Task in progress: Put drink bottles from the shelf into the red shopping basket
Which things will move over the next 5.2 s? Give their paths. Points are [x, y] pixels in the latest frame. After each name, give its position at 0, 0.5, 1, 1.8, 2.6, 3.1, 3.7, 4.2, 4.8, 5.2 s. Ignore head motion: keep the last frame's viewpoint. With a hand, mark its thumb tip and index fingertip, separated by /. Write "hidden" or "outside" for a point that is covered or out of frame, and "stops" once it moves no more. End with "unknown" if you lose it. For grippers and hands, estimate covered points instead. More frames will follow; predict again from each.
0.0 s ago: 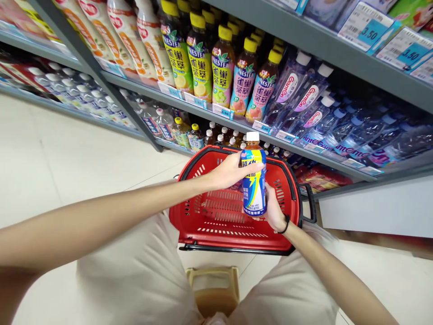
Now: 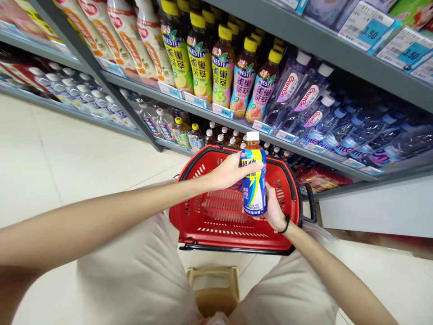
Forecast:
blue-labeled drink bottle with white cap: [254, 178] [255, 178] [254, 178] [254, 178] [254, 178] [254, 178] [253, 178] [253, 177] [250, 161] [256, 158]
left hand: [263, 167]/[259, 167] [266, 171]/[261, 167] [264, 169]/[259, 167] [265, 167]/[257, 167] [264, 167]/[257, 167] [264, 168]/[257, 167] [263, 167]/[255, 166] [262, 164]/[255, 159] [243, 129]/[241, 147] [237, 128]/[242, 141]

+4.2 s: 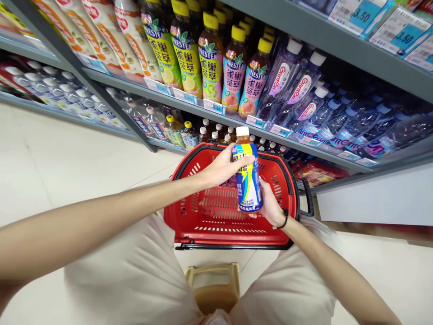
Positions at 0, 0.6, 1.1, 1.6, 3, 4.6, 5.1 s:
blue-labeled drink bottle with white cap: [247, 172] [244, 156] [251, 153] [253, 151] [247, 200] [260, 193] [260, 193]
left hand: [256, 159]/[249, 154] [234, 123]/[234, 142] [229, 123]/[235, 137] unknown
right hand: [257, 175]/[239, 189] [259, 182]/[255, 180] [261, 181]/[277, 162] [266, 180]/[283, 167] [266, 194]/[267, 191] [286, 177]/[286, 171] [282, 154]/[284, 151]

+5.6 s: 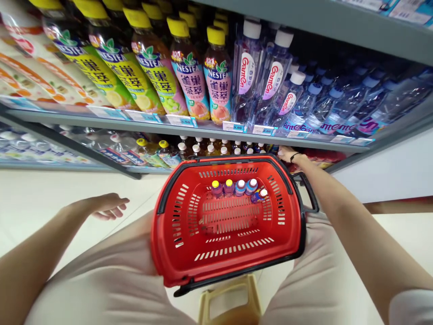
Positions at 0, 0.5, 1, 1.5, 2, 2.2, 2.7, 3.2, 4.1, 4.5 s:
blue-labeled drink bottle with white cap: hidden [312, 171] [379, 213] [293, 265] [241, 189] [237, 192] [225, 189] [222, 189] stops
left hand: [139, 198]/[125, 208] [157, 178]/[152, 186] [212, 218]/[214, 210] [312, 301]/[292, 224] [249, 177]/[237, 161] [240, 172]/[233, 167] [221, 174]/[220, 155] [224, 173]/[221, 163] stops
right hand: [279, 157]/[280, 154] [321, 170]/[321, 164] [421, 214]/[420, 201] [345, 300]/[334, 253] [250, 182]/[229, 201] [248, 188]/[227, 209] [247, 203]/[227, 218] [228, 215]/[233, 202] [228, 222]/[234, 205] [227, 233]/[230, 200]

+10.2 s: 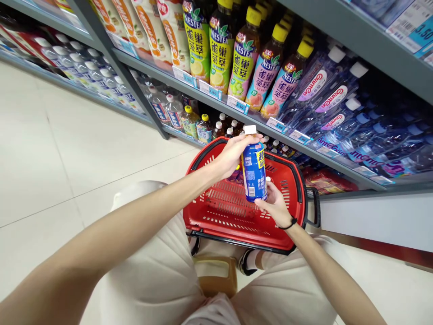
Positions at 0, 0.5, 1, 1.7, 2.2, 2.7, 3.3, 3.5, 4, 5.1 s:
blue-labeled drink bottle with white cap: [254, 166] [262, 163] [259, 162] [259, 164] [258, 164] [257, 165] [252, 169] stops
left hand: [261, 139]/[264, 138] [260, 138]/[259, 141] [254, 136]/[256, 138] [255, 137]/[258, 138] [253, 136]/[256, 138] [256, 136]/[259, 138] [264, 143]/[258, 143] [268, 151]/[259, 145] [270, 154]/[262, 148] [267, 149]/[263, 143]
right hand: [254, 200]/[259, 184] [278, 182]/[262, 187] [273, 187]/[266, 186] [271, 189]/[268, 185] [271, 187]/[265, 186] [268, 188]/[264, 185] [255, 198]/[259, 183] [252, 202]/[260, 184] [251, 204]/[263, 186] [257, 200]/[262, 186]

